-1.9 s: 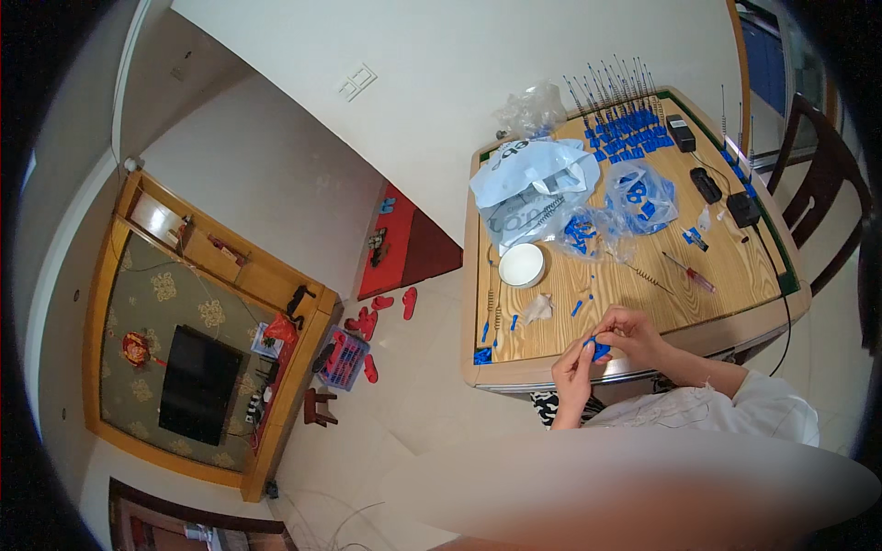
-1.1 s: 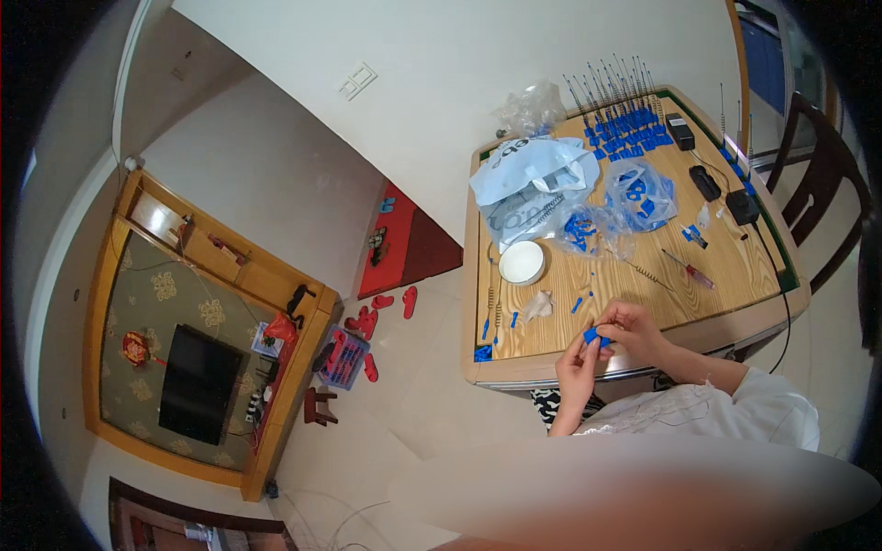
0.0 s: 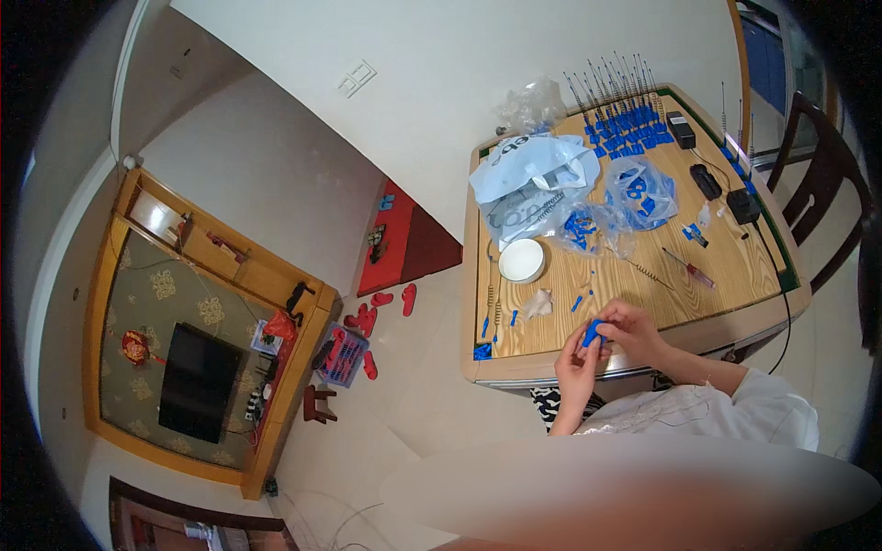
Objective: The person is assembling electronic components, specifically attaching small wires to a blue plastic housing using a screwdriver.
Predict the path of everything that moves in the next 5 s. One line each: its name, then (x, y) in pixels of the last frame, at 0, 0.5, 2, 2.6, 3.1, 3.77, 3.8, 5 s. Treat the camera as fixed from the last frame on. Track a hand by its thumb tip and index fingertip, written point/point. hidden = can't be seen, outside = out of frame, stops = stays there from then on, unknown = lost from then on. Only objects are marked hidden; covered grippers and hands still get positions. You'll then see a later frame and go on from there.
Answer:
blue plastic housing: (593, 333) (590, 334) (574, 326) (577, 321) (576, 327) (577, 322) (578, 322) (596, 317)
left hand: (595, 340)/(591, 323) (587, 341)/(583, 324) (574, 334)/(575, 322) (560, 332)/(566, 318) (572, 331)/(576, 324) (566, 332)/(562, 318) (567, 332)/(562, 317) (587, 326)/(585, 316)
right hand: (600, 332)/(597, 326) (599, 331)/(596, 326) (580, 324)/(578, 322) (584, 316)/(579, 308) (586, 326)/(581, 317) (589, 324)/(584, 314) (589, 325)/(584, 315) (601, 332)/(601, 305)

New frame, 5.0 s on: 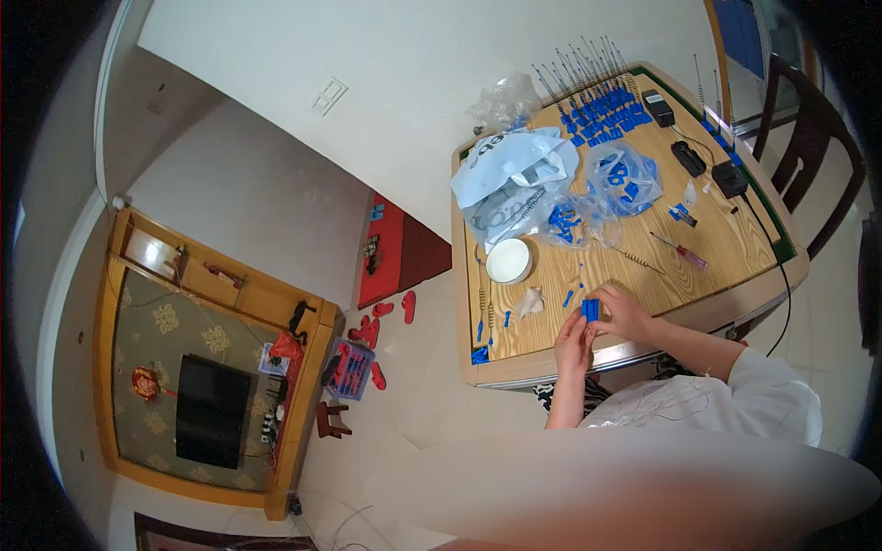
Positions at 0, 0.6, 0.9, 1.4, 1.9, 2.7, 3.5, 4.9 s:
left hand: (582, 319)/(579, 309) (554, 314)/(547, 305) (555, 314)/(549, 306) (566, 301)/(560, 300) (561, 302)/(557, 299) (567, 302)/(563, 298) (578, 305)/(574, 300) (586, 313)/(583, 311)
right hand: (595, 325)/(593, 297) (600, 318)/(595, 295) (600, 318)/(595, 295) (604, 297)/(603, 286) (567, 297)/(564, 291) (575, 271)/(576, 270) (618, 284)/(620, 281) (620, 284)/(620, 276)

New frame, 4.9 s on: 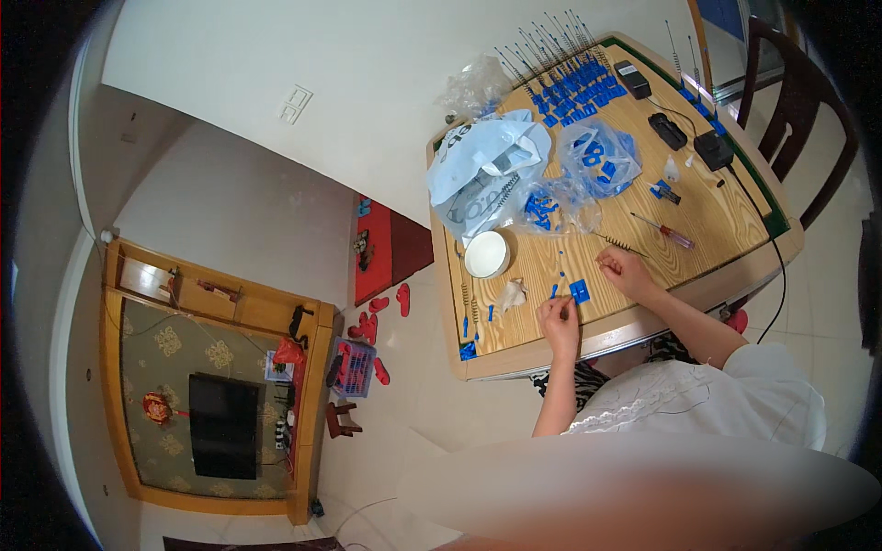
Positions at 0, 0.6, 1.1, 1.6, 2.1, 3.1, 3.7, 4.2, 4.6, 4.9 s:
small blue plastic sleeve: (554, 291) (554, 291) (554, 291) (554, 291) (548, 289) (570, 287) (568, 292) (568, 282) (568, 274) (554, 289)
left hand: (571, 301)/(568, 299) (507, 306)/(504, 306) (501, 317)/(499, 309) (505, 316)/(510, 325) (553, 290)/(547, 283) (573, 289)/(568, 282) (569, 300)/(562, 288) (578, 285)/(568, 272) (569, 278)/(565, 268) (556, 292)/(552, 285)

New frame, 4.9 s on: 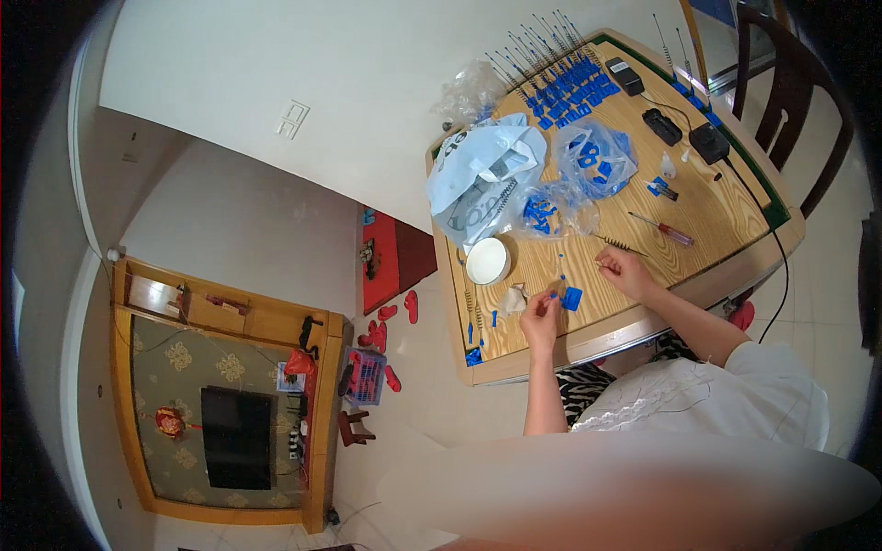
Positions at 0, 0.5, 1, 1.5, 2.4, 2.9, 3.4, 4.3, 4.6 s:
blue plastic housing: (572, 299) (572, 299) (572, 299) (570, 301) (552, 289) (570, 284) (575, 284) stops
small blue plastic sleeve: (553, 295) (564, 296) (566, 294) (563, 298) (581, 330) hidden hidden hidden hidden
left hand: (556, 297)/(551, 290) (562, 299)/(559, 292) (566, 298)/(562, 292) (567, 304)/(561, 293) (558, 294)/(546, 282) (613, 330)/(604, 305) (613, 329)/(605, 305) (574, 301)/(567, 287) (545, 229)/(543, 221)
right hand: (603, 271)/(602, 262) (603, 272)/(601, 262) (596, 290)/(593, 284) (580, 299)/(576, 290) (565, 295)/(561, 287) (582, 284)/(577, 279) (585, 284)/(579, 278) (606, 276)/(600, 269) (605, 274)/(602, 265)

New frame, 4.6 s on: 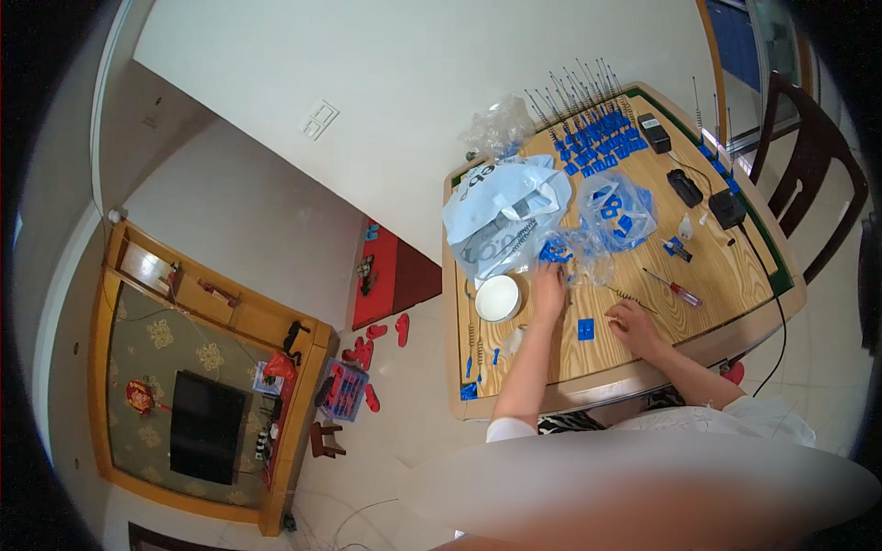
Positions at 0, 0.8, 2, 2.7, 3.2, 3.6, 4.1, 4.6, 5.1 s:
small blue plastic sleeve: hidden (551, 303) (547, 302) (562, 329) (568, 333) stops
coiled wire antenna: (628, 298) (628, 298) (650, 291) (587, 293) (589, 294) (591, 295) (593, 302) (601, 295) (596, 292)
left hand: (561, 274)/(560, 265) (557, 307)/(554, 305) (551, 302)/(545, 304) (571, 333)/(561, 318) (572, 334)/(559, 313) (574, 336)/(562, 314) (572, 335)/(565, 321) (569, 340)/(564, 332) (569, 341)/(565, 333)
right hand: (614, 325)/(612, 316) (617, 320)/(616, 315) (634, 308)/(636, 300) (577, 314)/(575, 310) (580, 315)/(579, 309) (581, 316)/(579, 309) (580, 324)/(580, 317) (590, 306)/(586, 308) (581, 313)/(580, 308)

